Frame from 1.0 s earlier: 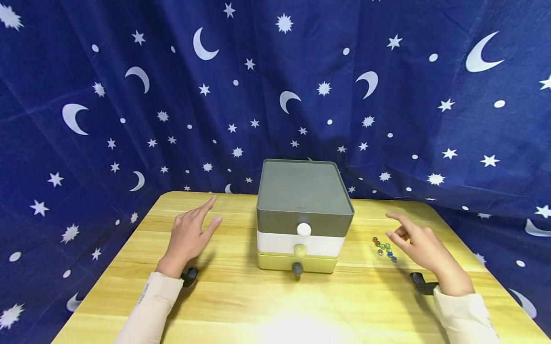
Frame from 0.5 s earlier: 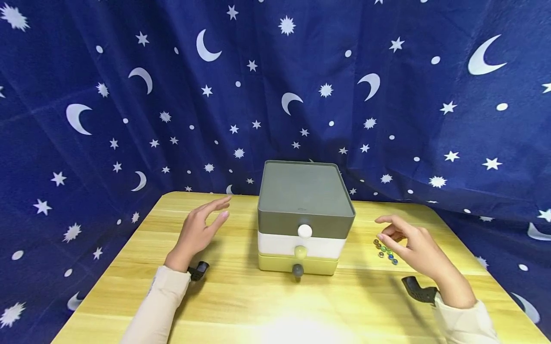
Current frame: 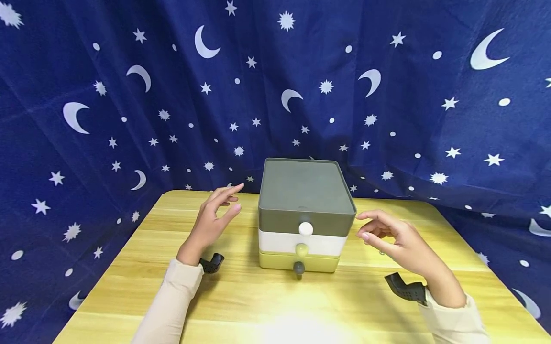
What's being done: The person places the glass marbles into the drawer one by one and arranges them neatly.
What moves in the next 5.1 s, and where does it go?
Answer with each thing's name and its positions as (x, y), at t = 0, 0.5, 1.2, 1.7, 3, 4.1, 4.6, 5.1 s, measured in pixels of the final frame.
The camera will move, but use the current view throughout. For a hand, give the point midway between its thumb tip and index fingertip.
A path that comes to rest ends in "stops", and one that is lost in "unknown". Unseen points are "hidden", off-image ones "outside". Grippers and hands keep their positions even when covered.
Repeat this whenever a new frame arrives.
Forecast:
gray drawer with white knob: (306, 224) (306, 224) (306, 224) (306, 224) (306, 228) (306, 235) (307, 242) (308, 248)
left hand: (245, 197) (256, 193) (262, 195) (264, 196) stops
right hand: (369, 231) (353, 231) (322, 235) (311, 236) (309, 242) (309, 263) (310, 282) (311, 297)

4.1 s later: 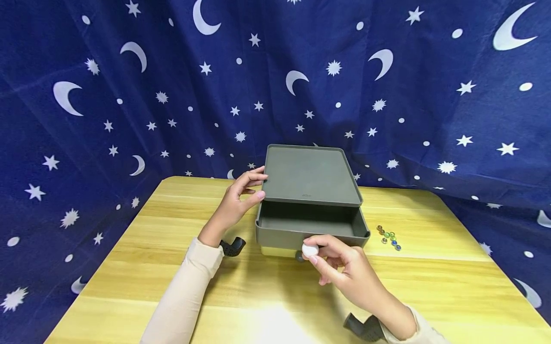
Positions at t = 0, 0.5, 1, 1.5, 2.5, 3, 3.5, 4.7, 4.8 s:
gray drawer with white knob: (311, 226) (312, 233) (313, 240) (314, 245) (314, 251) stops
right hand: (314, 255) (315, 274) (316, 290) (315, 305) (318, 321) (334, 337) (386, 302) (435, 218) (435, 218)

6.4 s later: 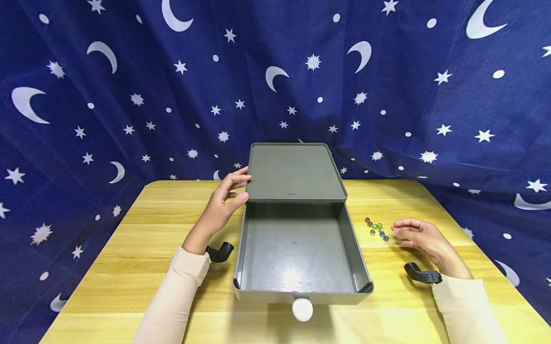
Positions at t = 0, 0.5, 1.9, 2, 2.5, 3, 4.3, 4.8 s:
blue glass marble: (386, 238) (386, 238) (385, 237) (385, 237) (390, 235) (393, 228) (379, 219) (374, 219)
right hand: (402, 233) (397, 237) (395, 243) (395, 243) (398, 241) (404, 230) (390, 225) (383, 224)

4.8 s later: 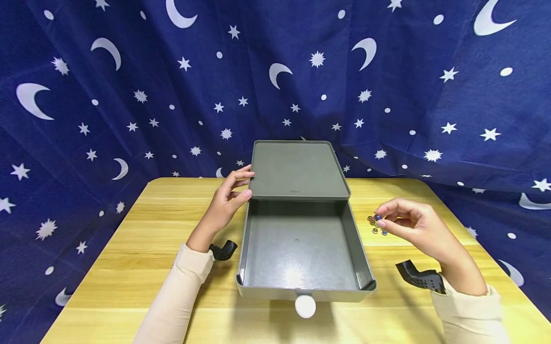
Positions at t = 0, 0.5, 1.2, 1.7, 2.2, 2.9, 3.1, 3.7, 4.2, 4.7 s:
blue glass marble: (378, 218) (373, 217) (360, 223) (350, 227) (337, 228) (324, 229) (323, 230) (277, 281) stops
right hand: (387, 223) (382, 222) (370, 229) (361, 234) (350, 236) (337, 237) (335, 238) (334, 236) (338, 234) (357, 228)

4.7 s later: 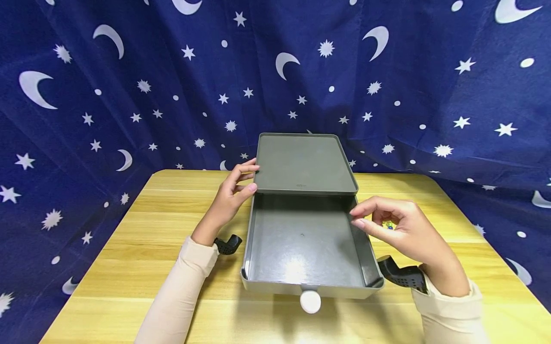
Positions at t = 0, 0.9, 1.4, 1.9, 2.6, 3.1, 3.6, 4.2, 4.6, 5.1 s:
right hand: (365, 225) (396, 207) (397, 205) (398, 207) (400, 210) (398, 214) (394, 220) (393, 224) (393, 227) (391, 229)

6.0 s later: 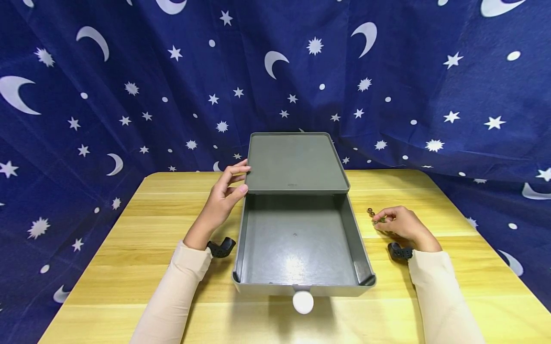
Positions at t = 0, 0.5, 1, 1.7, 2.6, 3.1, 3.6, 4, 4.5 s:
clear purplish glass marble: (375, 222) (378, 215) (379, 211) (379, 203) (378, 199) (376, 200) (374, 202) (373, 205) (368, 209)
right hand: (383, 226) (386, 218) (387, 212) (388, 206) (386, 203) (385, 204) (384, 207) (383, 211) (378, 214)

